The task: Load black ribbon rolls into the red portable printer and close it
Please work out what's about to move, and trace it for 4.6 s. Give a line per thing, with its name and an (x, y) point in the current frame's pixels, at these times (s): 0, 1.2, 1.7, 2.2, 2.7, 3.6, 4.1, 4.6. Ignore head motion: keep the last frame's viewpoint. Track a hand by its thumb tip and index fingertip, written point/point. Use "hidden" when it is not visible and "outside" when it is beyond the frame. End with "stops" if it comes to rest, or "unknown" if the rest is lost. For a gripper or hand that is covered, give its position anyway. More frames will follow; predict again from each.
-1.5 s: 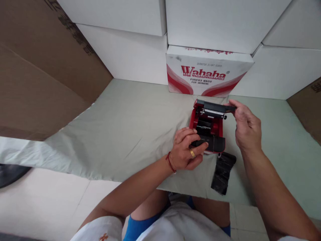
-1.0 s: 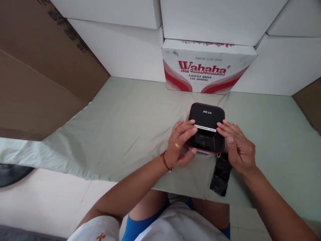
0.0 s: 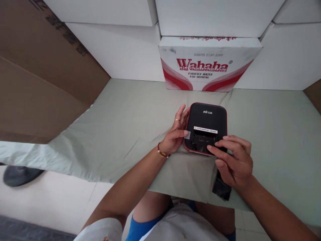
black ribbon roll with longer tail: (202, 125) (202, 125) (205, 124) (205, 123) (208, 122) (206, 124) (223, 119) (251, 153)
left hand: (188, 134)/(186, 105) (190, 134)/(191, 111) stops
right hand: (219, 158)/(208, 148) (215, 118)/(213, 118) (206, 126)/(207, 120) (207, 124)/(207, 118) (212, 124)/(209, 116) (208, 125)/(207, 117) (227, 123)/(230, 114) (265, 148)/(260, 143)

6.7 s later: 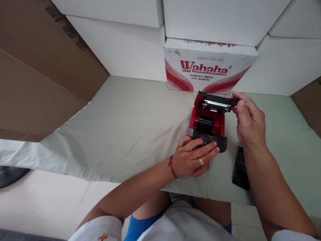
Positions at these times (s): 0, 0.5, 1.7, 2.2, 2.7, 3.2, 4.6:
black ribbon roll with shorter tail: (205, 124) (205, 124) (205, 124) (205, 124) (205, 124) (205, 124) (228, 165)
left hand: (209, 160)/(218, 151) (211, 160)/(220, 153) (209, 159)/(219, 157) (193, 132)/(188, 106) (193, 131)/(189, 103) (191, 130)/(189, 107) (191, 120)/(192, 114)
right hand: (240, 103)/(231, 93) (229, 142)/(218, 129) (216, 141)/(208, 128) (220, 154)/(211, 147) (219, 154)/(211, 147) (226, 132)/(217, 131) (230, 166)/(224, 157)

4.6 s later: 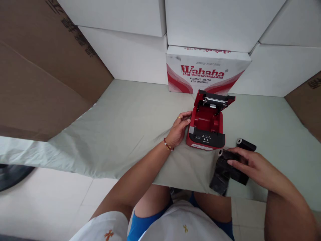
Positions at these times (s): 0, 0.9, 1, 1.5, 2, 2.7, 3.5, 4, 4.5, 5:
black ribbon roll with longer tail: (246, 145) (239, 136) (217, 124) (205, 119) stops
black ribbon roll with shorter tail: (227, 159) (220, 161) stops
left hand: (192, 119)/(192, 113) (191, 119)/(191, 115) (191, 119)/(191, 115) (190, 122)/(189, 114) (207, 155)/(213, 146) (202, 147)/(208, 134) (193, 132)/(185, 108) (194, 128)/(186, 104) (194, 129)/(190, 106) (193, 127)/(193, 110)
right hand: (229, 161)/(223, 154) (240, 146)/(235, 137) (214, 125)/(213, 122) (207, 121)/(205, 116) (241, 100)/(236, 94) (224, 136)/(214, 127) (218, 150)/(208, 140) (215, 148)/(209, 143) (220, 140)/(212, 136) (210, 122)/(205, 119)

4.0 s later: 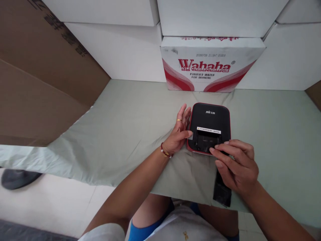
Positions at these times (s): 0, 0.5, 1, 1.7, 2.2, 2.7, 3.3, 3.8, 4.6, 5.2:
black ribbon roll with longer tail: (205, 126) (205, 126) (207, 123) (208, 121) (213, 122) (251, 162) (253, 166) stops
black ribbon roll with shorter tail: (222, 187) (222, 187) (222, 187) (222, 187) (222, 187) (222, 187) (253, 174) (210, 122) (206, 129) (206, 129)
left hand: (194, 133)/(186, 104) (195, 134)/(191, 107) (193, 132)/(193, 111) (194, 132)/(195, 112) (194, 131)/(195, 112) (194, 131)/(195, 112) (193, 131)/(195, 112) (193, 131)/(195, 112) (210, 157)/(216, 148) (210, 160)/(226, 154)
right hand: (219, 157)/(211, 152) (225, 149)/(216, 144) (214, 124)/(209, 120) (213, 123)/(211, 118) (214, 128)/(210, 118) (253, 161)/(250, 153) (257, 174)/(246, 157) (211, 121)/(207, 114) (225, 154)/(214, 153) (254, 105)/(233, 97)

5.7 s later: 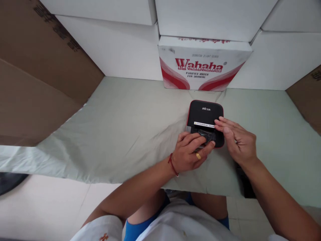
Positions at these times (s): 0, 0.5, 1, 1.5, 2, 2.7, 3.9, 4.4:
black ribbon roll with longer tail: (245, 181) (245, 181) (245, 181) (245, 181) (245, 181) (245, 181) (226, 135) (204, 116)
black ribbon roll with shorter tail: (202, 123) (202, 123) (202, 123) (202, 123) (200, 122) (238, 120) hidden (224, 162)
left hand: (205, 151)/(218, 145) (183, 125)/(194, 116) (186, 125)/(181, 101) (191, 129)/(185, 101) (190, 130)/(190, 107) stops
right hand: (224, 130)/(212, 127) (226, 129)/(212, 128) (222, 150)/(209, 143) (218, 147)/(208, 144) (208, 118)/(202, 118) (237, 124)/(233, 115) (222, 132)/(218, 125) (206, 116)/(203, 110)

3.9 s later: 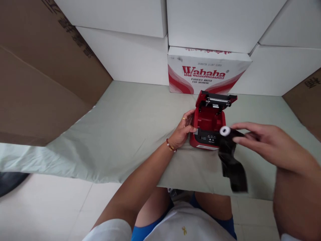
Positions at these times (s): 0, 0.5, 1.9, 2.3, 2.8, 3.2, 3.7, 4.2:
black ribbon roll with longer tail: (231, 135) (209, 119) (208, 122) hidden hidden hidden hidden (208, 123)
left hand: (196, 130)/(195, 111) (197, 130)/(196, 111) (205, 147)/(213, 144) (204, 147)/(212, 137) (195, 128)/(200, 118) (197, 130)/(186, 106) (197, 129)/(188, 105) (198, 130)/(195, 112)
right hand: (227, 133)/(223, 127) (211, 118)/(207, 113) (241, 105)/(227, 100) (229, 135)/(219, 130) (229, 135)/(219, 130) (221, 150)/(212, 141) (220, 149)/(213, 142) (218, 122)/(211, 122)

